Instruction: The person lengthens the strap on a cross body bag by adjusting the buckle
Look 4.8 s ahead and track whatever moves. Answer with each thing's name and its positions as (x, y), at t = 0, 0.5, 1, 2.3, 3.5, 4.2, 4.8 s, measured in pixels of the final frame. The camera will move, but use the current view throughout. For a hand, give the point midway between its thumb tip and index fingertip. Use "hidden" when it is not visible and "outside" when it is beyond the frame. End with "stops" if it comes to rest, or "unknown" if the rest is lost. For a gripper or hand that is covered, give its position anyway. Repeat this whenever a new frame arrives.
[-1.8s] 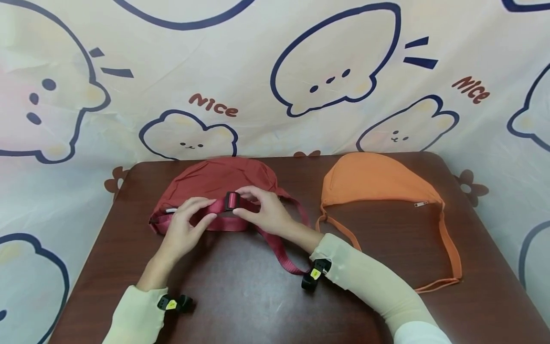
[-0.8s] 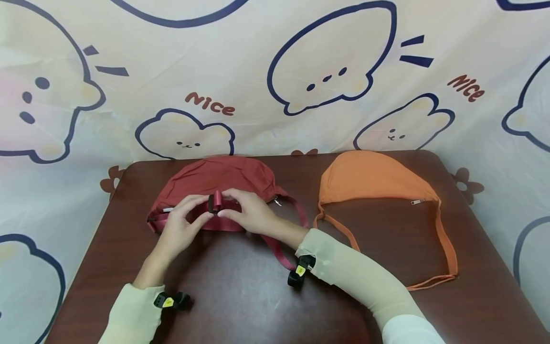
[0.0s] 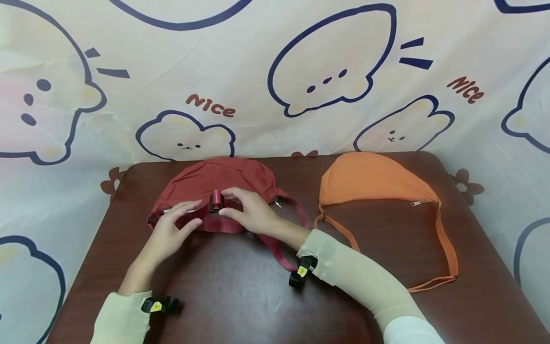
left hand: (196, 211) (196, 210) (198, 213) (190, 216) (186, 215) (178, 216) (182, 217)
right hand: (214, 203) (211, 204) (213, 203) (208, 208) (200, 210) (195, 211) (189, 213)

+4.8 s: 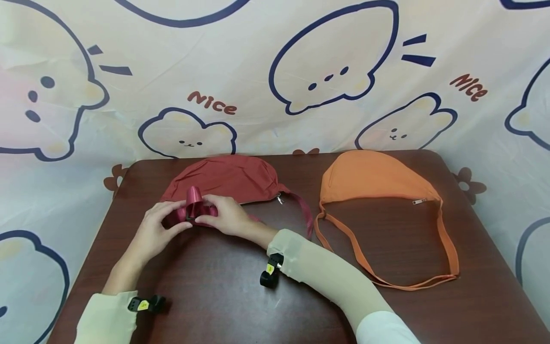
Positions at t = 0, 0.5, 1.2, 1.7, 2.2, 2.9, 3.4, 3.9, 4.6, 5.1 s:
left hand: (184, 214) (183, 216) (179, 214) (179, 216) (174, 217) (168, 216) (170, 217) (171, 220) (171, 230) (175, 238)
right hand: (190, 210) (193, 215) (201, 215) (203, 213) (217, 217) (241, 217) (255, 218) (255, 222) (254, 242) (254, 252)

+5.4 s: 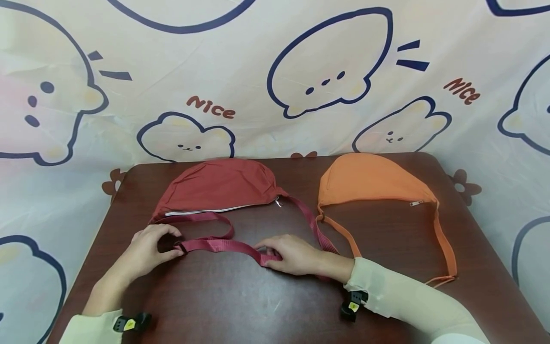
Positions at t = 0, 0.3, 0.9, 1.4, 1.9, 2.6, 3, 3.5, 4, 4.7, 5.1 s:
left hand: (175, 245) (176, 241) (149, 204) (154, 204) (156, 208) (153, 203) (148, 198) stops
right hand: (252, 257) (255, 257) (248, 260) (233, 256) (234, 254) (232, 270) (247, 296) (249, 290) (220, 290) stops

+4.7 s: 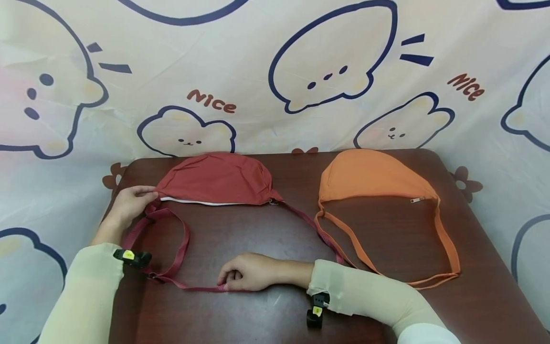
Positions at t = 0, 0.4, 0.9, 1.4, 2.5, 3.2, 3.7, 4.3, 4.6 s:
left hand: (150, 190) (148, 189) (140, 186) (171, 179) (296, 206) (375, 246) (415, 264) (421, 279) (414, 279)
right hand: (217, 289) (218, 287) (229, 270) (279, 248) (374, 241) (420, 246) (432, 253) (432, 265) (437, 273)

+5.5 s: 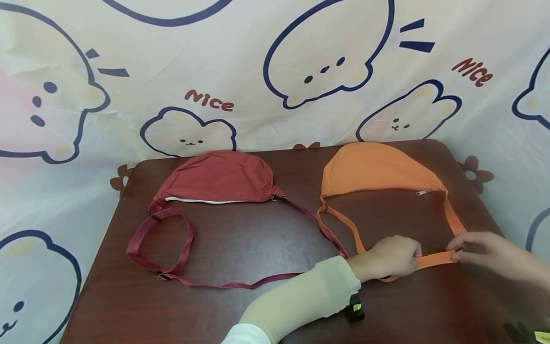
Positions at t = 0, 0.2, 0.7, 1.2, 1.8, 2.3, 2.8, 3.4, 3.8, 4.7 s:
orange bag strap with buckle: (444, 257) (448, 251) (451, 230) (444, 217) (444, 215) (443, 215) (446, 213) (447, 209) (447, 207) (441, 209)
left hand: (409, 263) (414, 254) (413, 229) (420, 226) (431, 226) (430, 223) (430, 220) (427, 213) (428, 213) (433, 212)
right hand: (443, 255) (444, 243) (446, 229) (439, 215) (439, 213) (436, 212) (441, 210) (445, 209) (446, 204) (437, 209)

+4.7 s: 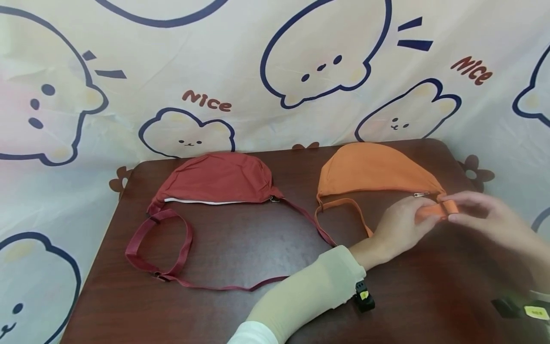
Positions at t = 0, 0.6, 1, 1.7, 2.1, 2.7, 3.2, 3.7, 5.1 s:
left hand: (432, 212) (425, 214) (424, 216) (417, 207) (419, 209) (427, 211) (418, 216) (418, 213) (423, 206)
right hand: (436, 209) (442, 207) (446, 207) (447, 205) (448, 204) (432, 209) (435, 204) (442, 200) (431, 204)

